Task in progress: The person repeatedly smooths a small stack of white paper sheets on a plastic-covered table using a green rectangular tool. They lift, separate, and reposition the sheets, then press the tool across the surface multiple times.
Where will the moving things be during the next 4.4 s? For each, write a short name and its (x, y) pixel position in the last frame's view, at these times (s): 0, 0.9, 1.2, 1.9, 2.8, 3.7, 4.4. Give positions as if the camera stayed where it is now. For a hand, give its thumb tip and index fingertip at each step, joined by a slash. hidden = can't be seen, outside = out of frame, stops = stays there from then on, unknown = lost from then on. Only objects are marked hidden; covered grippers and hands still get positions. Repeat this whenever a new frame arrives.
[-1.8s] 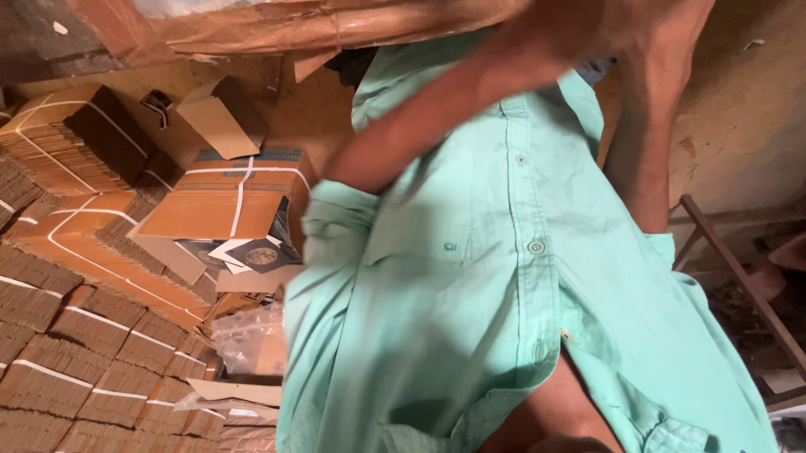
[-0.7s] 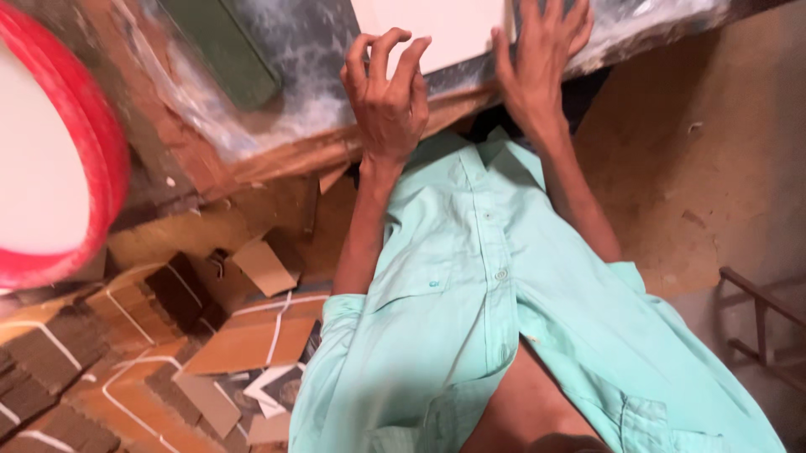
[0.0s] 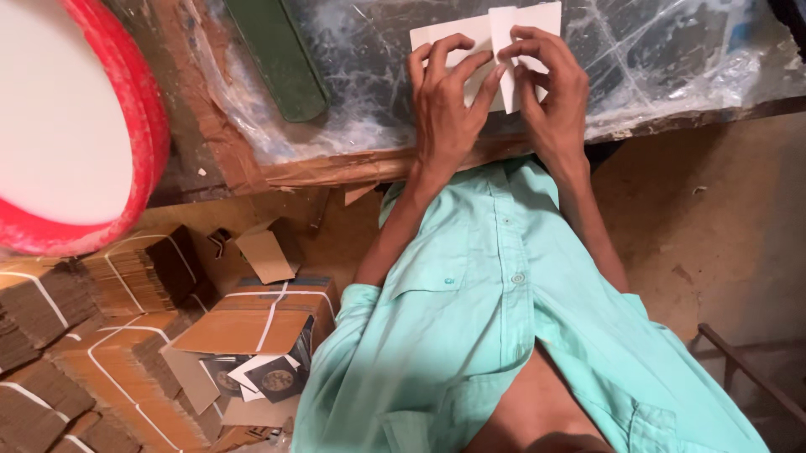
green rectangular tool: (271, 44) (271, 44) (271, 44) (271, 44) (227, 13) (330, 74) (537, 16)
white paper sheet: (485, 57) (487, 72) (483, 67) (457, 66) hidden hidden hidden
left hand: (499, 72)/(485, 58) (518, 72)/(510, 63) (483, 76)/(472, 80) (319, 95)/(324, 101) (293, 47)/(240, 6) (402, 84)/(379, 33) (462, 43)/outside
right hand: (525, 69)/(508, 47) (530, 79)/(529, 58) (530, 80)/(543, 53) (458, 93)/(488, 85) (512, 102)/(530, 46) (490, 107)/(530, 33) (496, 86)/(560, 13)

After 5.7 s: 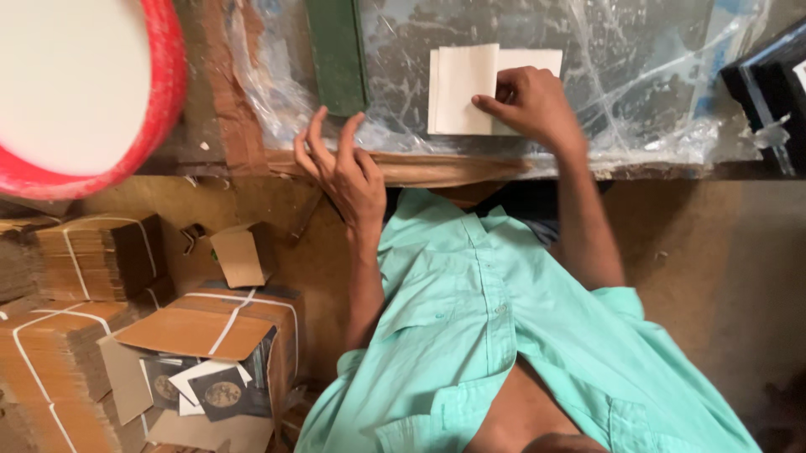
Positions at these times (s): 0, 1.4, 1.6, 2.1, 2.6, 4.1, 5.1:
green rectangular tool: (335, 40) (335, 40) (335, 40) (335, 40) (335, 40) (403, 52) (327, 17)
white paper sheet: hidden (424, 152) (458, 137) (491, 95) (483, 96) stops
left hand: (352, 151)/(358, 119) (407, 172)/(428, 154) (401, 166)/(433, 135) (447, 101)/(405, 59) (416, 79)/(360, 44) (423, 95)/(422, 49) (386, 59)/(388, 30)

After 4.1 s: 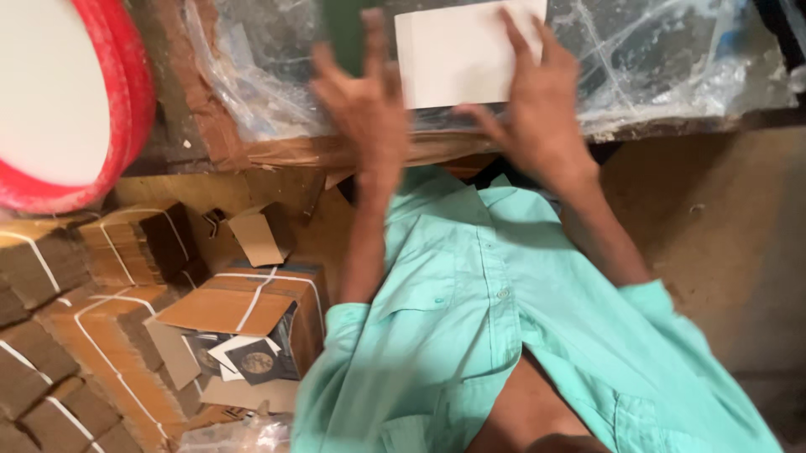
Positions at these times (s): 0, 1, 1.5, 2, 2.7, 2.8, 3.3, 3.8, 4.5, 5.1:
green rectangular tool: (348, 30) outside (287, 22) stops
white paper sheet: (470, 55) (470, 55) (470, 55) (470, 55) (472, 52) (473, 50) (476, 47) (483, 47) (461, 54) (454, 63)
left hand: (395, 67)/(376, 19) (346, 34)/(341, 1) (447, 82)/(460, 77) (443, 78)/(456, 75) (482, 78)/(461, 73) (499, 71)/(474, 63) (511, 66)/(492, 53) (481, 66)/(468, 71) (413, 76)/(396, 72) (319, 107)/(308, 101)
right hand: (470, 96)/(510, 13) (519, 80)/(551, 41) (515, 72)/(562, 29) (524, 70)/(536, 42) (527, 64)/(517, 33) (523, 61)/(514, 26) (525, 56)/(525, 22) (515, 54)/(525, 17) (436, 67)/(481, 6) (456, 73)/(453, 65)

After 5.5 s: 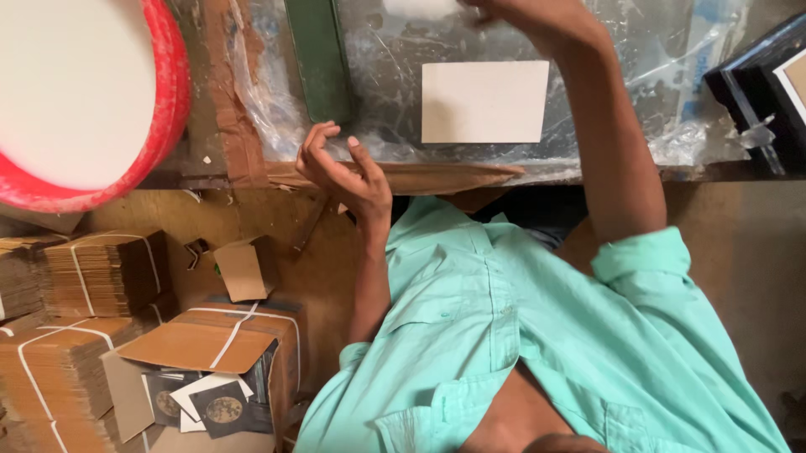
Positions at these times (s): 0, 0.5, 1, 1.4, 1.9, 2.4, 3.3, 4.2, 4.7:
green rectangular tool: (320, 50) (321, 37) (362, 68) (543, 77) (320, 47) (319, 45) (319, 45) (432, 46) (495, 47)
white paper sheet: (484, 102) (484, 102) (484, 102) (484, 102) (484, 102) (501, 76) (490, 61) hidden hidden
left hand: (354, 138)/(341, 131) (357, 49)/(328, 10) (407, 110)/(395, 64) (552, 110)/(552, 61) (350, 66)/(317, 31) (450, 100)/(456, 76) (343, 113)/(349, 93) (398, 21)/outside (495, 95)/(514, 33)
right hand: (462, 24)/(480, 17) (520, 115)/(555, 59) (483, 144)/(538, 75) (422, 161)/(439, 122) (527, 119)/(547, 92) (529, 100)/(518, 82) (506, 64)/(503, 57) (509, 116)/(542, 61) (508, 108)/(539, 53)

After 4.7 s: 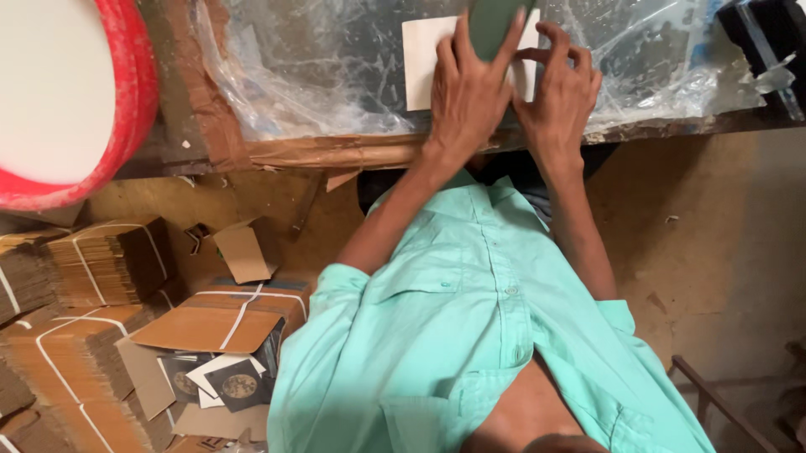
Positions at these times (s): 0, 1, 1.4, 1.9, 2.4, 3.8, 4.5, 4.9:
green rectangular tool: (496, 19) (399, 8) (293, 26) (293, 26) (293, 26) (460, 24) outside (292, 22)
white paper sheet: (460, 60) (460, 60) (486, 61) (439, 57) (441, 75) hidden hidden hidden
white paper sheet: hidden hidden hidden hidden (484, 37) (484, 37) (484, 37) (472, 52)
left hand: (496, 71)/(515, 3) (439, 42)/outside (407, 80)/(412, 75) (371, 93)/(385, 72) (350, 103)/(361, 74) (481, 87)/(466, 43) (394, 35)/outside (380, 81)/(390, 57)
right hand: (510, 86)/(544, 24) (504, 86)/(544, 44) (525, 93)/(549, 66) (458, 68)/(457, 48) (456, 80)/(468, 85) (412, 132)/(427, 63) (496, 87)/(543, 47) (507, 91)/(524, 59)

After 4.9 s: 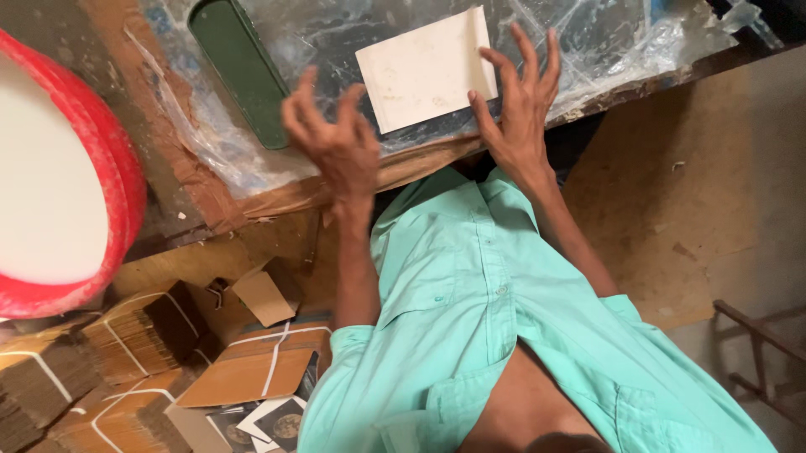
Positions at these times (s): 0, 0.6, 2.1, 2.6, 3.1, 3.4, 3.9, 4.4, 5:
green rectangular tool: (244, 70) (244, 70) (240, 25) (321, 57) (491, 7) (450, 3) (221, 50) stops
white paper sheet: (426, 70) (390, 82) hidden hidden hidden hidden hidden hidden hidden
white paper sheet: hidden (402, 60) (402, 60) (402, 60) (402, 60) (402, 60) (402, 60) (402, 60) (393, 45)
left hand: (344, 109)/(348, 84) (283, 155)/(288, 124) (298, 57)/(262, 2) (376, 102)/(355, 59) (512, 57)/outside (470, 28)/outside (352, 76)/(339, 45) (389, 94)/(405, 79) (412, 86)/(413, 70)
right hand: (474, 93)/(484, 59) (413, 81)/(436, 65) (479, 92)/(488, 40) (470, 96)/(499, 24) (384, 117)/(372, 90) (428, 94)/(452, 26) (472, 85)/(484, 52) (472, 84)/(489, 48) (463, 69)/(449, 43)

